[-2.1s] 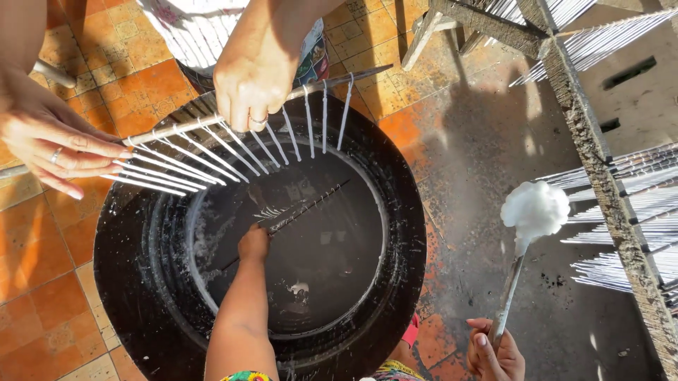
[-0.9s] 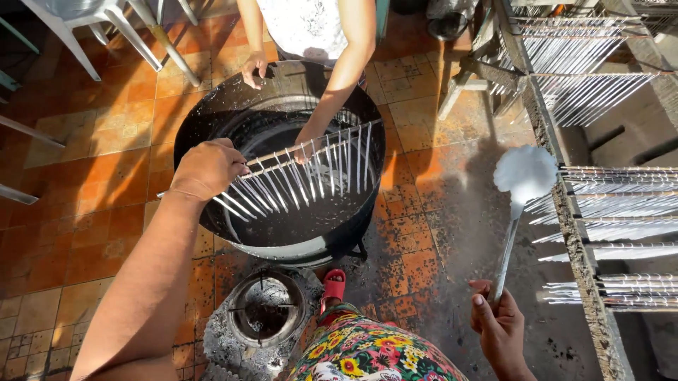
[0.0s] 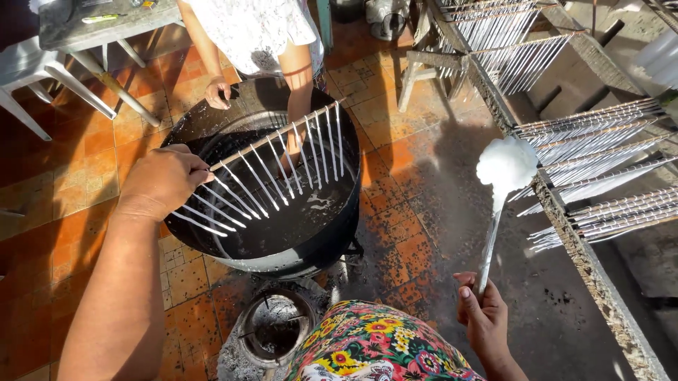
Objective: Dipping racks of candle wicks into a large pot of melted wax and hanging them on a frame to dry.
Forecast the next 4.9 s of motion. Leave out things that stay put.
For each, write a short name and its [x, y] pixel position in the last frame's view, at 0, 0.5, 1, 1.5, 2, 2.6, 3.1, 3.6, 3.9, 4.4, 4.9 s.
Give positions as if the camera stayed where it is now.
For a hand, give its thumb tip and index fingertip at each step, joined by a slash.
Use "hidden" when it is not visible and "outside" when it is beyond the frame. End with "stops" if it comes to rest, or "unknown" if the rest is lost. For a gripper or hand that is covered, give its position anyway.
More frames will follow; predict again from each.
wax-coated metal ladle: [499, 203] [488, 211] [493, 218] [605, 255] outside outside outside outside outside outside outside
wooden rod of thickly coated wicks: [260, 153] [253, 152] [260, 139] [296, 102] [533, 115] outside outside outside outside [659, 228] [657, 226]
left hand: [207, 171]/[206, 178] [204, 169]/[204, 174] [202, 160]/[202, 166] [236, 114]/[226, 111] [461, 125]/[442, 121] outside outside [677, 265]/[661, 260] [640, 250]/[622, 249] [612, 239]/[596, 235] [610, 240]/[589, 231]
right hand: [465, 287]/[457, 280] [456, 293]/[448, 285] [462, 295]/[451, 286] [546, 323]/[524, 307] outside outside outside outside outside outside outside

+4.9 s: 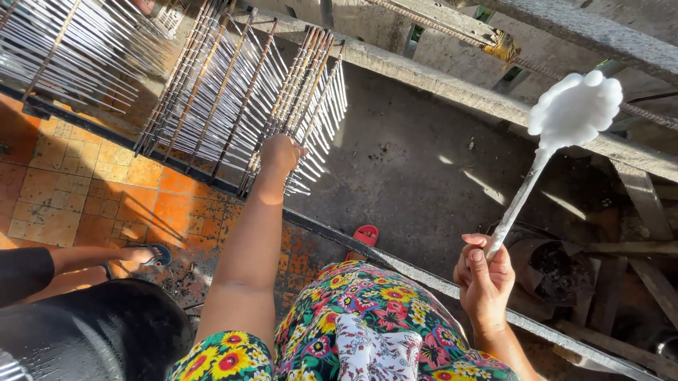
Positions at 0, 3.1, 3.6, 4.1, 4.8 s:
wax-coated metal ladle: [542, 157] outside outside outside [85, 321]
left hand: [305, 151]/[294, 153] outside outside outside [79, 348]/[95, 327]

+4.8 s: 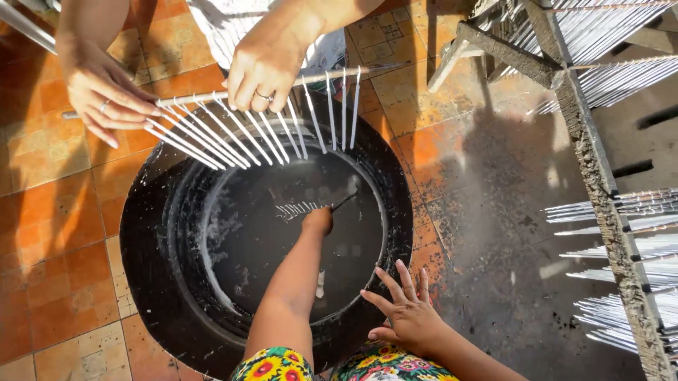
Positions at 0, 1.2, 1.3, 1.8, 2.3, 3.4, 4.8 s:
wax-coated metal ladle: [339, 204] [291, 236] [320, 241] [306, 267] [346, 276] [183, 302] [271, 325]
left hand: [320, 218]/[332, 213] [276, 266]/[284, 256] [302, 269]/[307, 257] [283, 293]/[285, 297] [320, 294]/[322, 291] [168, 364]/[177, 334] [241, 329]/[240, 343]
right hand: [367, 332]/[362, 293] [365, 330]/[359, 291] [364, 332]/[361, 290] [366, 332]/[364, 290] [367, 331]/[364, 290] [337, 306]/[326, 253] [387, 314]/[381, 314]

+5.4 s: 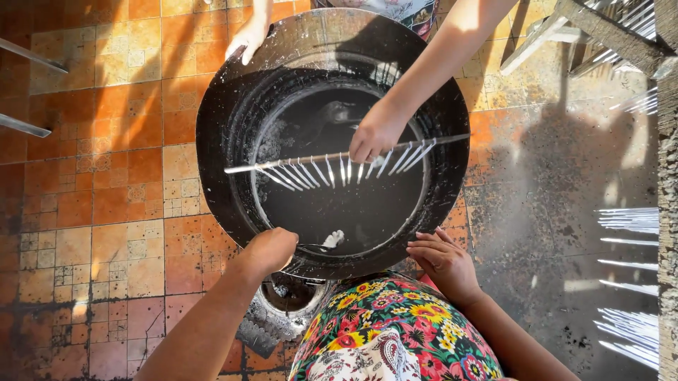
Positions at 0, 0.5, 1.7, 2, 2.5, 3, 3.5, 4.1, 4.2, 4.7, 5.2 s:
wax-coated metal ladle: [314, 244] [323, 228] [294, 227] [267, 191] [240, 210] [314, 261] [386, 254] outside outside outside outside
left hand: [285, 246]/[283, 258] [293, 229]/[302, 226] [264, 223]/[274, 219] [246, 200]/[248, 199] [211, 239]/[218, 229] [272, 297]/[280, 276] [331, 315]/[337, 289] outside outside [674, 326]/[674, 318] [674, 327]/[664, 312]
right hand: [413, 253]/[410, 253] [412, 255]/[409, 255] [412, 255]/[409, 254] [415, 253]/[410, 253] [414, 251]/[409, 250] [427, 336]/[420, 322] outside outside outside outside outside

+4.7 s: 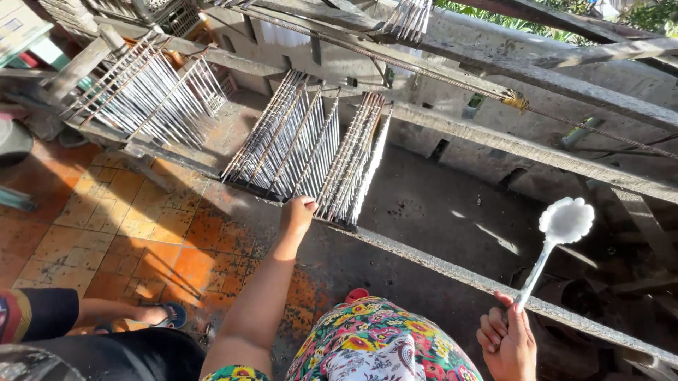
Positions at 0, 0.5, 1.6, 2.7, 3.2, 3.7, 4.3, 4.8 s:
wax-coated metal ladle: [547, 250] [539, 246] [461, 273] [282, 357] [259, 353] [246, 333] [211, 325] [209, 313]
wooden rod of thin white wicks: [316, 145] [317, 139] [198, 195] hidden outside outside outside outside
left hand: [315, 205]/[313, 201] [319, 203]/[313, 201] [127, 304]/[124, 299] unknown
right hand: [514, 303]/[495, 294] [505, 297]/[486, 290] [466, 343]/[469, 357] outside outside outside outside outside

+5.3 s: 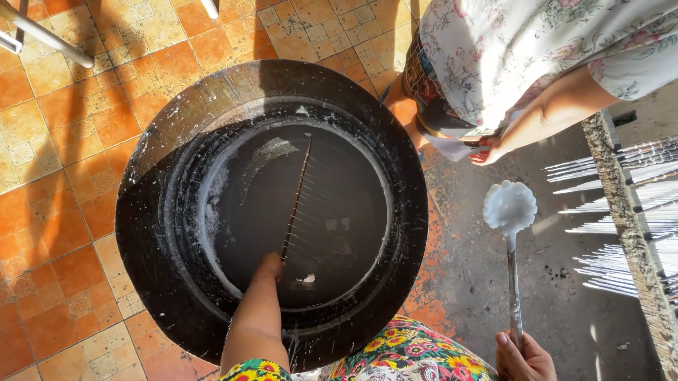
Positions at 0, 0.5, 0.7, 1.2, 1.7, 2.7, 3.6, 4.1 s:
wax-coated metal ladle: [511, 246] [514, 246] [514, 247] [523, 256] [553, 231] outside outside outside
wooden rod of thin white wicks: [298, 197] [299, 196] [299, 195] [301, 194] [296, 204] [284, 284] [354, 378] [299, 275]
left hand: [283, 276]/[285, 271] [290, 265]/[287, 268] [289, 273]/[285, 271] [289, 262]/[285, 264] [258, 286]/[256, 290] outside outside outside
right hand: [501, 333]/[499, 346] [502, 333]/[500, 345] [502, 334]/[501, 348] [511, 340]/[510, 352] [544, 315]/[551, 332] [656, 215]/[645, 202] outside/[676, 103] outside

